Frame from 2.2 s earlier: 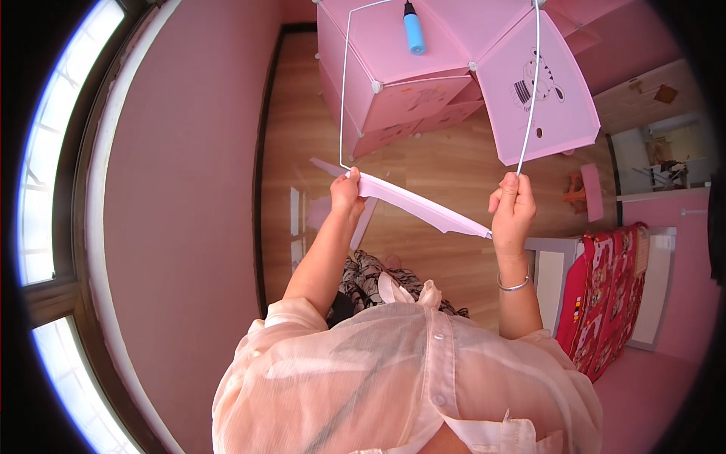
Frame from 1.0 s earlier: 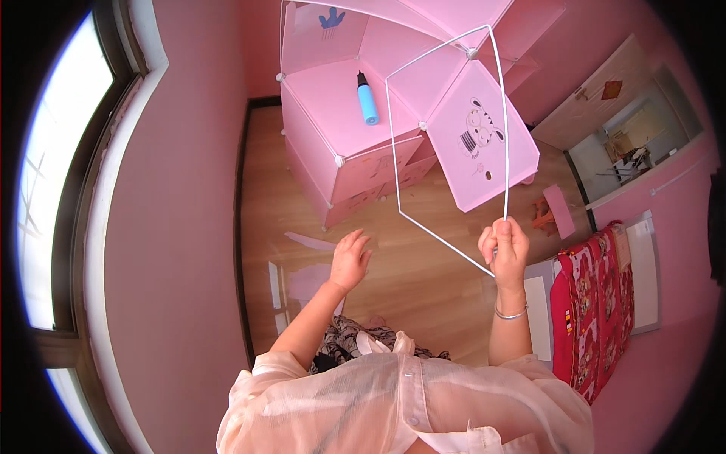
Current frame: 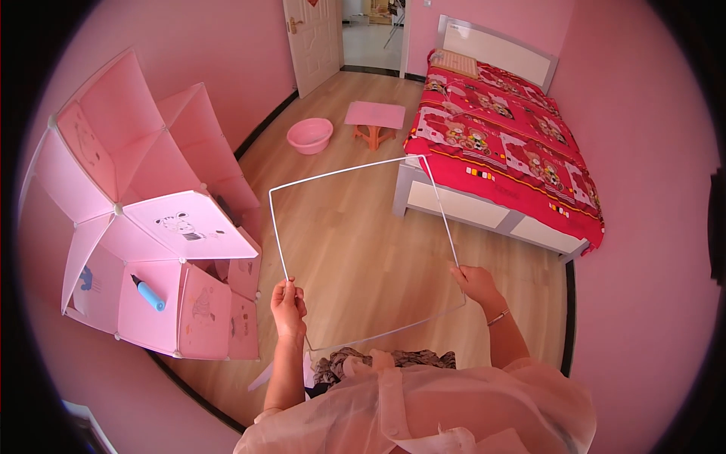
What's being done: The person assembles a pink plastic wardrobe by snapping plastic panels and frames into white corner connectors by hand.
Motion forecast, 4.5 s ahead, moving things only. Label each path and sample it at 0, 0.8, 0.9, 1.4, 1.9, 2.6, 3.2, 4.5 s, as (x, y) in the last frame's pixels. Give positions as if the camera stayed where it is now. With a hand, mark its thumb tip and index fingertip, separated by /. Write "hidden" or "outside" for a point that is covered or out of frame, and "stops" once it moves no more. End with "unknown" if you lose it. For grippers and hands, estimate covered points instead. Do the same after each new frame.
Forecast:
white wire panel frame: (366, 252) (407, 124) (420, 112) (458, 110) (447, 107) (447, 107) hidden hidden
plain pink side panel: (204, 134) (204, 134) (204, 134) (204, 134) (204, 134) (204, 134) (204, 134) (181, 114)
left hand: (288, 281)/(293, 281) (343, 158)/(347, 159) (358, 143)/(360, 146) (374, 155)/(375, 158) (382, 164)/(385, 168) (337, 193)/(340, 196) (310, 174)/(312, 178) (192, 110)/(187, 103)
right hand: (453, 269)/(462, 277) (463, 184)/(461, 186) (468, 178)/(466, 179) (473, 165)/(472, 167) (457, 182)/(458, 183) (382, 146)/(384, 152) (335, 129)/(340, 132) (200, 107)/(194, 104)

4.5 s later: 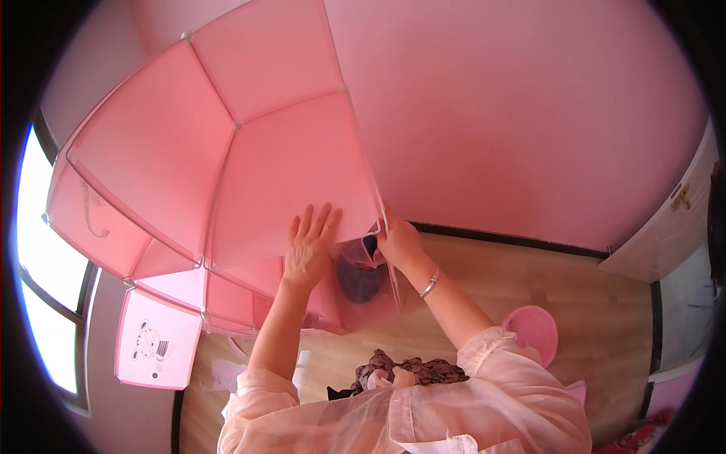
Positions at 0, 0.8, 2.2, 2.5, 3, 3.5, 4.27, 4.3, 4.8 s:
plain pink side panel: (370, 176) (417, 168) (375, 184) stops
left hand: (325, 236)/(334, 209) (317, 252)/(328, 226) (304, 260)/(314, 228) (312, 270)/(315, 239) (346, 270)/(350, 273) (358, 277)/(364, 266) (334, 220)/(360, 216) (340, 227)/(362, 223) (348, 248)/(355, 246)
right hand: (378, 224)/(383, 202) (457, 203)/(452, 190) (387, 264)/(379, 222) (399, 198)/(403, 206) (336, 89)/(343, 97) (332, 105)/(339, 109) (334, 97)/(338, 106) stops

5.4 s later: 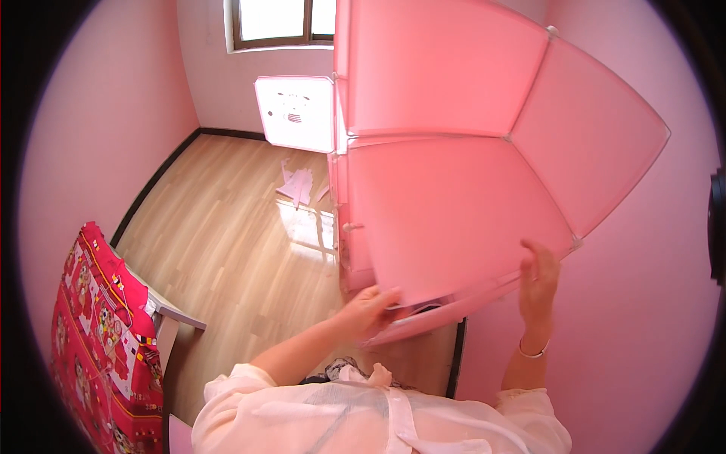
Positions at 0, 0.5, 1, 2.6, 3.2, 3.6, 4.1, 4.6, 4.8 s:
plain pink shelf panel: (454, 216) (403, 193) stops
plain pink divider panel: hidden (361, 173) (361, 173) (361, 173) (380, 207) (378, 204) (373, 207) (368, 199) (371, 195)
left hand: (396, 288)/(405, 293) (280, 257)/(288, 254) (274, 142)/(278, 133) (260, 99)/(273, 107) (257, 95)/(263, 107) (257, 91)/(262, 103) (262, 117)/(260, 117) (360, 222)/(354, 221) (359, 219)/(355, 219)
right hand: (538, 253)/(540, 240) (387, 256)/(399, 260) (316, 162)/(320, 170) (328, 217)/(332, 230) (358, 234)/(356, 245) (356, 233)/(353, 243) (353, 232)/(350, 242) (345, 241)/(342, 246) (346, 239)/(343, 245)

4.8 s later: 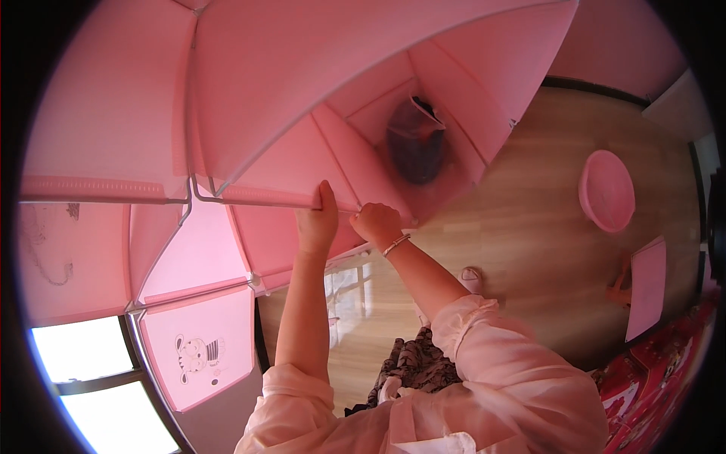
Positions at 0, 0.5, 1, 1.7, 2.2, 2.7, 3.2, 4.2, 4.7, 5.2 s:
pink door panel with tiger drawing: (201, 350) (201, 350) (201, 350) (201, 350) (201, 350) (201, 350) (201, 350) (201, 350) (201, 350) (201, 370)
plain pink divider panel: (284, 170) (287, 166) (296, 157) (291, 161) (292, 152) (309, 145) (268, 151) (257, 207) (240, 235) (168, 325)
white round corner connector: (357, 212) (357, 219) (378, 212) (386, 231) (459, 246) (518, 251) (609, 202) hidden hidden hidden
left hand: (325, 184)/(327, 194) (317, 192)/(326, 204) (319, 192)/(325, 207) (316, 191)/(321, 203) (335, 204)/(337, 219) (378, 216)/(375, 236) (373, 235)/(365, 251) (302, 204)/(301, 211) (286, 220)/(286, 221) (146, 315)/(144, 313)
right hand: (358, 214)/(365, 218) (371, 208)/(350, 220) (386, 198)/(370, 214) (395, 212)/(381, 233) (473, 242)/(459, 235) (526, 244)/(508, 244) (606, 227)/(598, 226) (454, 245)/(451, 249) (350, 254)/(363, 243) (137, 285)/(149, 271)

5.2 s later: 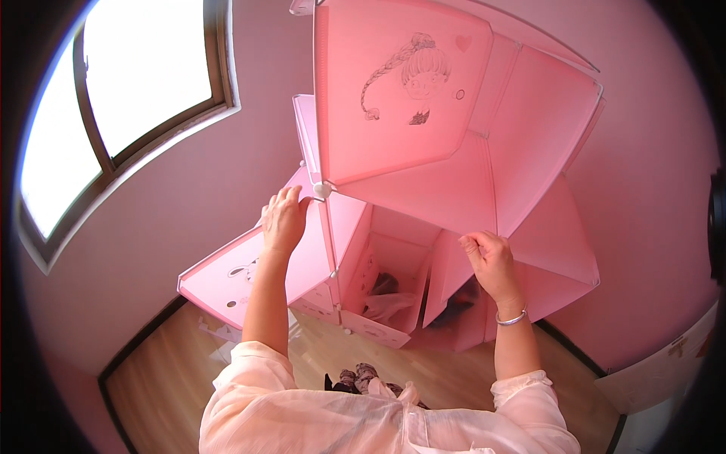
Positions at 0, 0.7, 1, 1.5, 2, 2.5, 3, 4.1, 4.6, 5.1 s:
blue hand pump: hidden (314, 213) (314, 213) (314, 213) (314, 213) (324, 216) (289, 318) hidden hidden hidden
pink door panel with tiger drawing: (247, 275) (339, 314) (394, 274) (414, 263) (408, 252) (407, 272) stops
left hand: (309, 199)/(303, 194) (334, 230)/(338, 223) (340, 247)/(342, 229) (355, 190)/(336, 198) (352, 193)/(343, 204) (317, 236)/(308, 225) (260, 318)/(270, 322) outside outside outside
right hand: (467, 238)/(471, 243) (309, 286)/(316, 276) (387, 322)/(400, 314) (369, 220)/(388, 198) (372, 200)/(387, 191) (305, 270)/(308, 272) (272, 348)/(276, 351) outside unknown

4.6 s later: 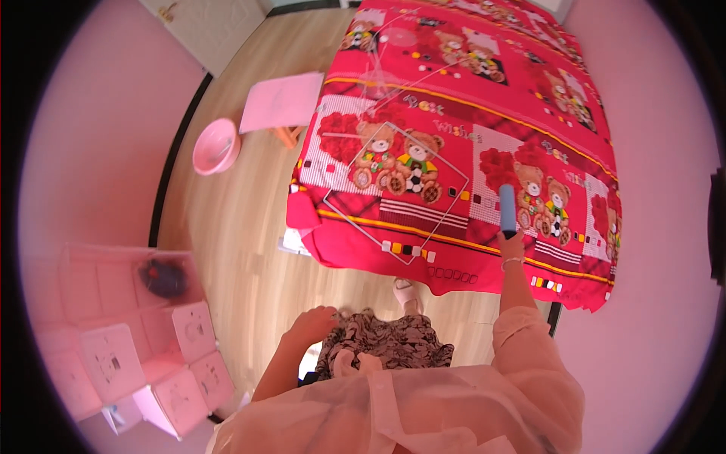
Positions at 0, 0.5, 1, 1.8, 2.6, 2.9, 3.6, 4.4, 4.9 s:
left hand: (338, 321)/(335, 310) (322, 362)/(316, 355) (282, 432)/(279, 427) (197, 421)/(198, 417) (180, 425)/(188, 425) (183, 428)/(190, 427) (188, 431)/(196, 428) (187, 429)/(196, 429) (185, 425)/(193, 430)
right hand: (500, 234)/(519, 233) (402, 261)/(410, 255) (297, 332)/(306, 328) (143, 381)/(148, 377) (161, 394)/(164, 388) (157, 377)/(164, 377) (162, 385)/(170, 391) (159, 377)/(164, 374) (152, 372)/(163, 371)

